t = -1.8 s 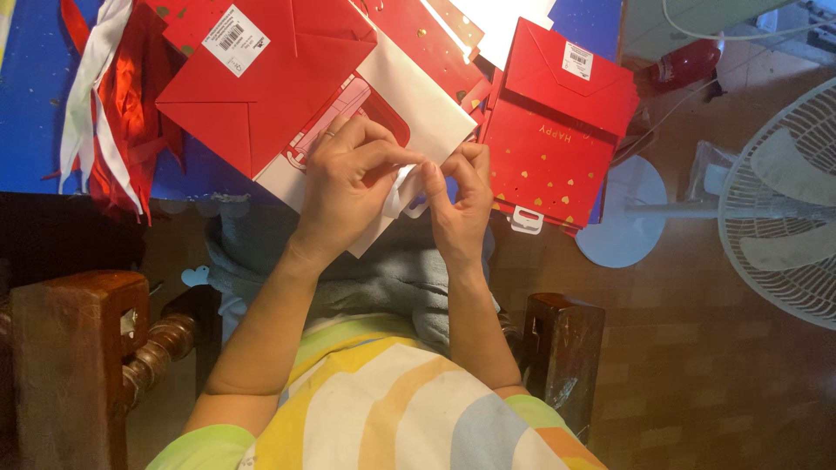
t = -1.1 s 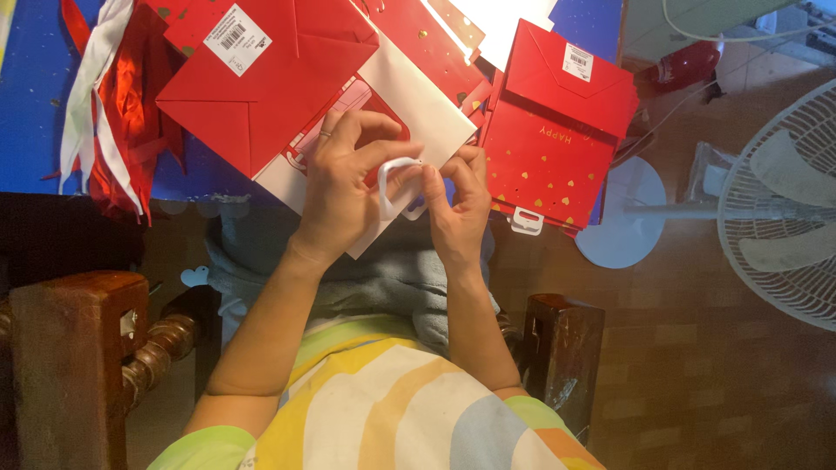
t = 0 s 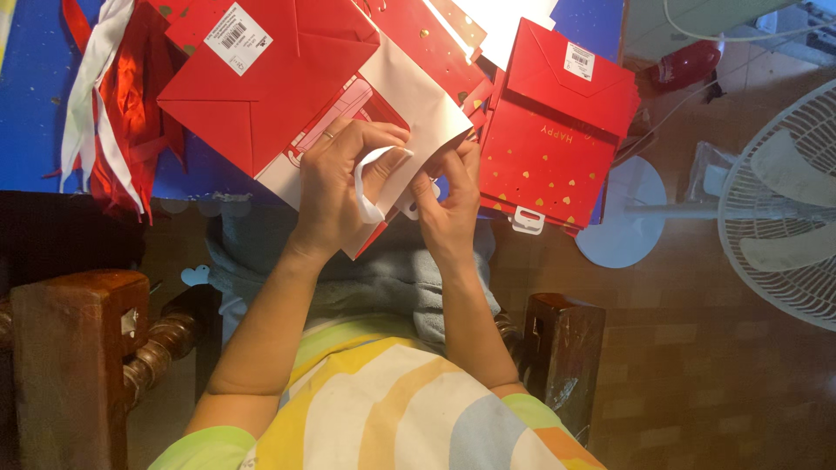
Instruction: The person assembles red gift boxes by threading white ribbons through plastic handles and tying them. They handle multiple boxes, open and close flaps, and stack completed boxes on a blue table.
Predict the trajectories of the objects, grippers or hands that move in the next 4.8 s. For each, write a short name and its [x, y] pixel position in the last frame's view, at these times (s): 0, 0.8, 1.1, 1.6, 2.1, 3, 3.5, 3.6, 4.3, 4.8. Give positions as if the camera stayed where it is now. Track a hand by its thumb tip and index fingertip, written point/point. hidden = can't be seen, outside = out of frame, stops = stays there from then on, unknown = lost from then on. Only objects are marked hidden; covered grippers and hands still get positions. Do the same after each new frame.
white ribbon: [359, 172] [364, 175] [373, 179] [365, 177] [363, 177] [356, 161] [378, 130] [378, 127] [367, 125] [362, 140]
left hand: [409, 153]/[395, 144] [412, 156]/[401, 143] [416, 159]/[410, 146] [414, 160]/[410, 148] [411, 158]/[403, 149] [374, 134]/[361, 120] [413, 202]/[395, 184] [414, 196]/[398, 184] [416, 177]/[405, 169] [416, 180]/[408, 163]
right hand: [411, 167]/[420, 153] [418, 163]/[414, 149] [412, 167]/[415, 151] [423, 163]/[423, 160] [428, 170]/[434, 161] [436, 160]/[442, 168] [453, 143]/[450, 144] [452, 146]/[450, 144] [418, 190]/[425, 169] [422, 187]/[427, 169]

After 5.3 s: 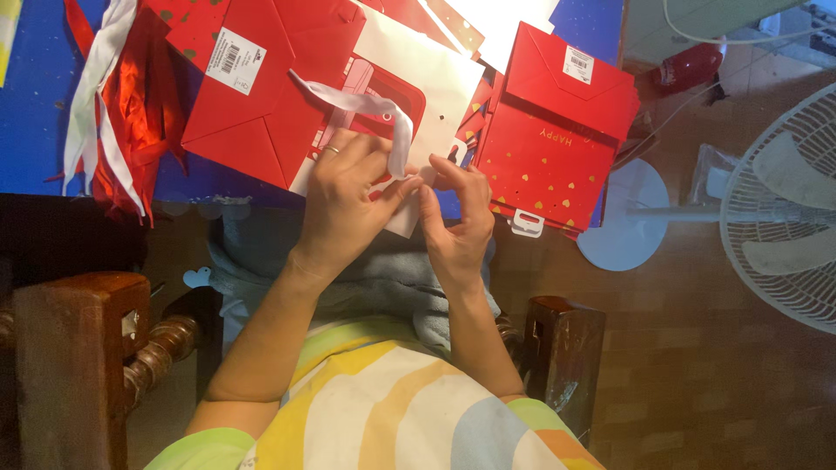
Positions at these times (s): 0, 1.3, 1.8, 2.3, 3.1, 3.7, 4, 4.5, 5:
white ribbon: [380, 107] [374, 113] [373, 107] [368, 114] [373, 114] [373, 114] [373, 113] [368, 114] [368, 119]
left hand: [417, 184]/[407, 170] [410, 177]/[399, 172] [411, 184]/[400, 171] [411, 178]/[400, 170] [411, 174]/[401, 161] [410, 174]/[401, 159] [409, 173]/[401, 161] [406, 171]/[400, 162] [413, 175]/[402, 160]
right hand: [421, 189]/[436, 161] [419, 191]/[453, 154] [423, 191]/[438, 168] [426, 191]/[440, 168] [414, 189]/[428, 175] [417, 188]/[426, 182] stops

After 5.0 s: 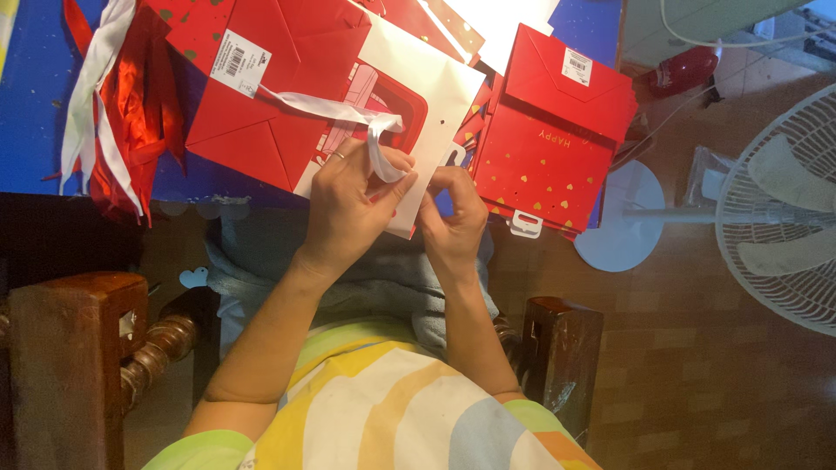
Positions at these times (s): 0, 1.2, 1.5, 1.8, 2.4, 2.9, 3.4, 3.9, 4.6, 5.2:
white ribbon: [370, 119] [367, 125] [360, 131] [358, 132] [336, 154] [224, 103] [141, 90] [125, 112] stops
left hand: [414, 175]/[403, 159] [412, 168]/[403, 163] [417, 186]/[418, 174] [419, 217]/[423, 213] [366, 217]/[363, 215] [203, 204]/[216, 218] [161, 175]/[126, 139] [253, 163]/[223, 119] [345, 161]/[273, 89] [438, 207]/[410, 133]
right hand: [417, 185]/[422, 178] [431, 183]/[436, 174] [452, 188]/[454, 174] [447, 224]/[445, 165] [413, 189]/[371, 158] outside unknown

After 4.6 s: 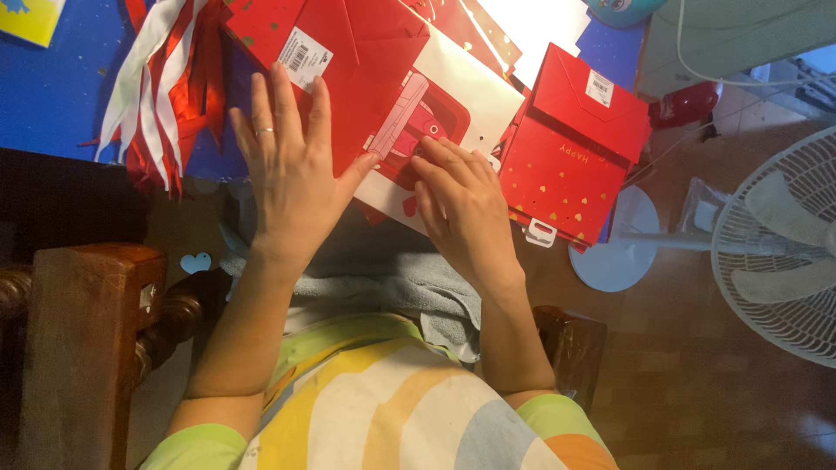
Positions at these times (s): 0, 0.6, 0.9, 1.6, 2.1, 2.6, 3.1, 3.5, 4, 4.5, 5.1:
red and white gift bag with sardine tin print: [376, 107] [380, 108] [385, 103] [469, 43] [448, 68] [489, 99] [475, 66] [415, 97] [406, 104] [405, 127] [405, 128]
left hand: [374, 156]/[315, 80] [460, 209]/[441, 134] [423, 186]/[418, 162] outside outside [447, 73]/[479, 49] [418, 96]/[425, 87] [354, 77]/[330, 39] [345, 29]/outside [341, 94]/[318, 31] [380, 118]/[358, 109]
right hand: [422, 184]/[417, 159] [468, 188]/[466, 162] [472, 185]/[462, 169] [458, 100]/[482, 107] [424, 158]/[416, 150] [394, 75]/[391, 48] [664, 158]/[649, 117] [512, 49]/outside [491, 31]/outside [507, 86]/[508, 40] [498, 170]/[500, 148]

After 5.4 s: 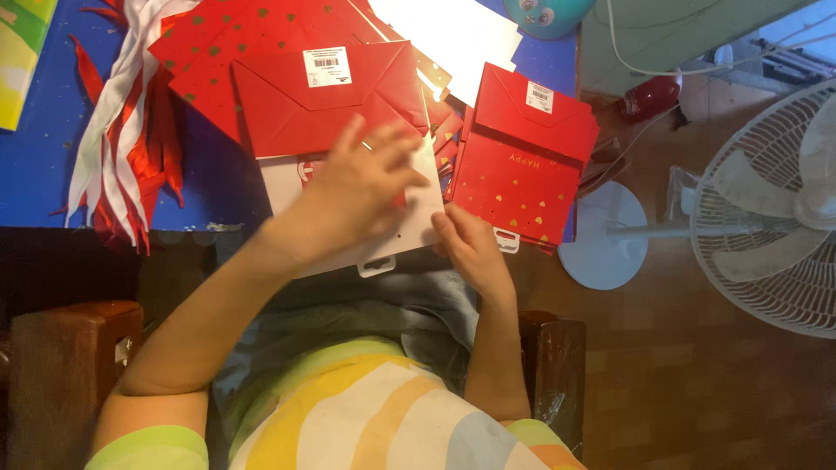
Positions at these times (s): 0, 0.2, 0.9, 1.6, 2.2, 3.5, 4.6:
red and white gift bag with sardine tin print: [341, 154] [337, 155] [360, 231] outside outside outside outside
left hand: [409, 204]/[413, 182] [419, 214]/[440, 185] [398, 198]/[393, 181] outside outside [363, 146]/[362, 82] [378, 212]/[370, 165]
right hand: [432, 215]/[429, 223] [426, 226]/[426, 231] [487, 227]/[470, 203] outside outside [376, 127]/[383, 78] [383, 185]/[382, 145]

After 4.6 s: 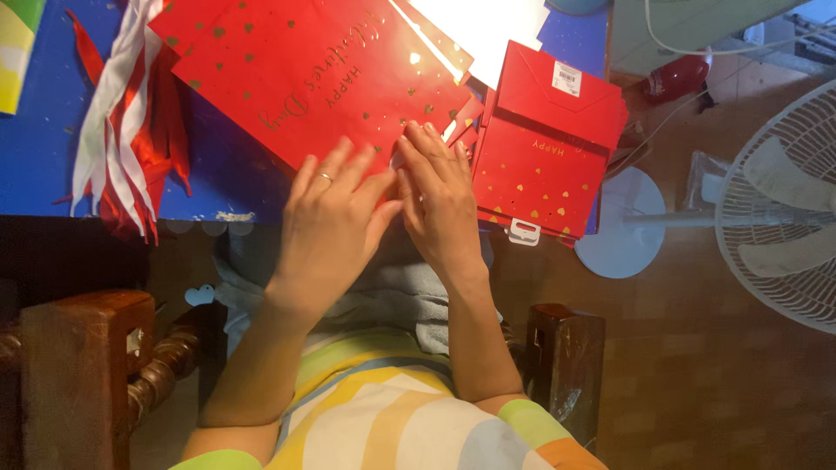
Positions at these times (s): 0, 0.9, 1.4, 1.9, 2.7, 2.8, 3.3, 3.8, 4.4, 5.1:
white ribbon: [454, 133] [454, 133] [454, 133] [454, 133] [408, 142] [408, 142] [417, 133] [413, 134] [411, 162] [413, 148]
left hand: [401, 211]/[392, 161] [360, 9]/outside [429, 8]/outside unknown
right hand: [404, 179]/[403, 137] [379, 177]/[388, 138] [371, 176]/[382, 134] [377, 176]/[384, 134] [439, 154]/[445, 110] [440, 156]/[446, 113] [437, 148]/[446, 114] [427, 149]/[450, 120] [434, 147]/[447, 125] [438, 144]/[448, 121]

